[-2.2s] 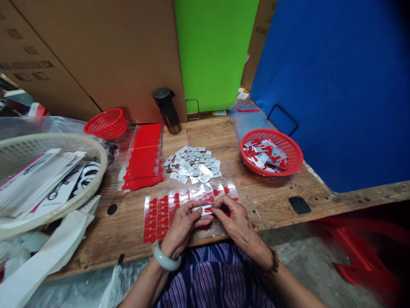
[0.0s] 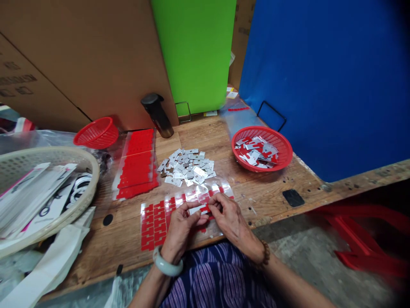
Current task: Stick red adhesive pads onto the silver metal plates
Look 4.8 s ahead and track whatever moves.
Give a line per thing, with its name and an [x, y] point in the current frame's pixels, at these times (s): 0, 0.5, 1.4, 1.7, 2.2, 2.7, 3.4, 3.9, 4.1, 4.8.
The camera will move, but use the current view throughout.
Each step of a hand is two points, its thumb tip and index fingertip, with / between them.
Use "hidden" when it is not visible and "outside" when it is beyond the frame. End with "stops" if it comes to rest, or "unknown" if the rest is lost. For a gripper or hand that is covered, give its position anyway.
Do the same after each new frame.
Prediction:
silver metal plate: [197, 210] [196, 212] [189, 216] [190, 217] [189, 218] [189, 219] [241, 162] hidden hidden hidden
red adhesive pad: [205, 209] [203, 211] [198, 214] [198, 215] [199, 216] [197, 218] [241, 162] hidden hidden hidden
silver metal plate: hidden hidden hidden hidden hidden hidden hidden [198, 172] [198, 172] [193, 191]
left hand: [204, 211]/[199, 204] [203, 213]/[198, 206] [196, 217]/[192, 210] [196, 217]/[193, 211] [198, 216]/[192, 212] [198, 215]/[194, 213] [194, 211]/[194, 206] [195, 211]/[195, 207] [194, 211]/[195, 207] [182, 200]/[189, 203]
right hand: [213, 206]/[210, 208] [211, 206]/[209, 209] [206, 203]/[204, 211] [200, 209]/[201, 215] [201, 208]/[202, 216] [195, 213]/[201, 217] [237, 172]/[240, 171] [205, 177]/[204, 176] [205, 176]/[203, 174] [202, 183]/[201, 186]

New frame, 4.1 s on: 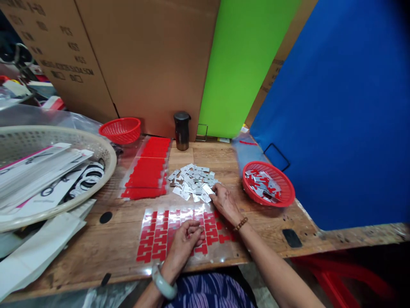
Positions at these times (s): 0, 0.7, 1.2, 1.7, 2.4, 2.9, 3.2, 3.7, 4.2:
silver metal plate: [208, 190] [205, 208] [206, 226] [207, 231] [204, 233] [189, 220] [195, 219] [199, 216] [198, 215]
left hand: [204, 228]/[200, 225] [195, 214]/[198, 218] [204, 224]/[202, 224] [207, 229]/[202, 226] [208, 232]/[202, 229] [192, 220]/[187, 216] [199, 220]/[194, 216] [202, 216]/[197, 213] [200, 216]/[197, 212]
right hand: [213, 195]/[212, 193] [215, 202]/[213, 205] [215, 230]/[213, 217] [214, 238]/[212, 229] [210, 240]/[210, 233] [223, 218]/[217, 216] [221, 218]/[216, 219] stops

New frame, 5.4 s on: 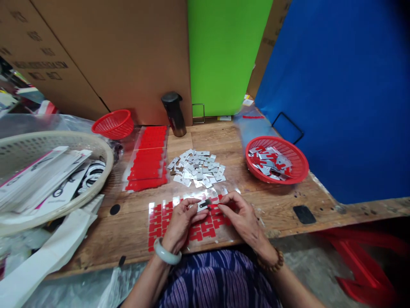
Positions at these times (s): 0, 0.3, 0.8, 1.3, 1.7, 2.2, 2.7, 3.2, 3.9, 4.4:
red adhesive pad: [214, 206] [209, 209] [209, 212] stops
left hand: [200, 204]/[199, 201] [202, 209]/[201, 205] [206, 210]/[203, 207] [206, 210]/[204, 207] [206, 210]/[204, 207] [207, 210]/[204, 207] [211, 213]/[204, 207] [207, 212]/[202, 206] stops
right hand: [220, 205]/[223, 207] [216, 207]/[217, 210] [217, 210]/[216, 214] [217, 210]/[216, 214] [217, 211]/[216, 214] [217, 210]/[217, 215] [216, 209]/[216, 214] [214, 212]/[214, 216] [212, 209]/[210, 211] [215, 208]/[212, 210]

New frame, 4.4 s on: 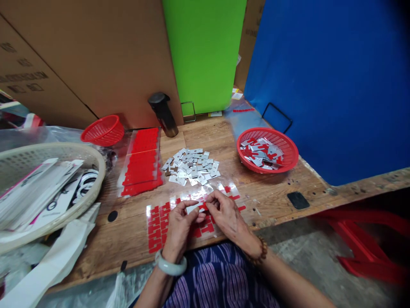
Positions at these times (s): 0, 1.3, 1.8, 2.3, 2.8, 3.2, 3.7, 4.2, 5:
silver metal plate: [194, 208] [191, 216] [190, 223] [190, 233] [190, 230] [198, 228] [259, 165] hidden hidden
red adhesive pad: [202, 208] [199, 216] [198, 222] [198, 230] [201, 228] [205, 227] [261, 166] hidden hidden
left hand: [202, 209]/[197, 203] [199, 215]/[195, 210] [197, 224]/[194, 216] [198, 232]/[194, 223] [198, 228]/[196, 221] [205, 225]/[204, 219] [184, 221]/[181, 208] [185, 227]/[180, 212] [185, 227]/[180, 214]
right hand: [210, 204]/[207, 206] [213, 202]/[211, 198] [199, 223]/[202, 218] [199, 230]/[202, 227] [205, 215]/[204, 224] [202, 221]/[207, 223] [258, 167]/[256, 163] [244, 197]/[237, 197] [245, 202]/[239, 200]

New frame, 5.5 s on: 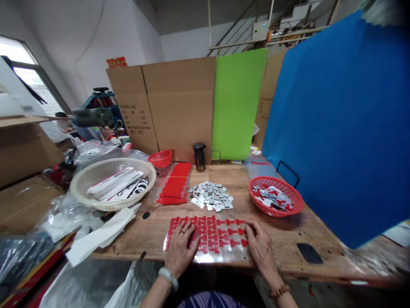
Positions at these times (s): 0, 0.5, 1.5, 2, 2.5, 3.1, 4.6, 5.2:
silver metal plate: hidden hidden [208, 206] [217, 204] [204, 228] [206, 233] [210, 224] [210, 224]
left hand: [196, 238]/[196, 226] [195, 239]/[195, 225] [195, 238]/[195, 225] [194, 238]/[193, 226] [205, 225]/[203, 225] [207, 230]/[204, 231] [214, 224]/[210, 223] [213, 225]/[210, 223]
right hand: [247, 224]/[244, 223] [194, 194]/[190, 186] [206, 208]/[205, 204] [216, 203]/[214, 206] [211, 229]/[211, 229] [214, 240]/[210, 235] [226, 234]/[223, 233] [226, 235]/[223, 239]

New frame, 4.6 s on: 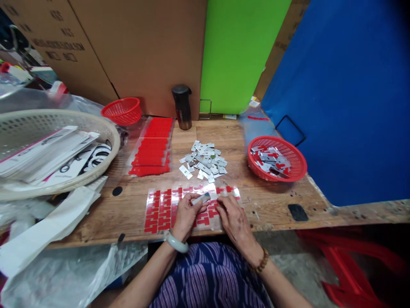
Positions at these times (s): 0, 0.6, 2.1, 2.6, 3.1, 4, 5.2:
silver metal plate: [201, 198] [201, 198] [201, 216] [202, 216] [201, 215] [200, 213] [199, 212]
red adhesive pad: hidden [216, 206] [207, 216] stops
left hand: [206, 199]/[200, 197] [205, 199]/[200, 196] [204, 212]/[203, 210] [205, 212]/[204, 209] [206, 210]/[204, 208] [209, 212]/[204, 207] [208, 213]/[202, 207]
right hand: [220, 207]/[215, 205] [219, 208]/[216, 212] [215, 215]/[214, 220] [216, 216]/[214, 219] [216, 215]/[214, 219] [214, 215]/[214, 219] [216, 211]/[212, 212]

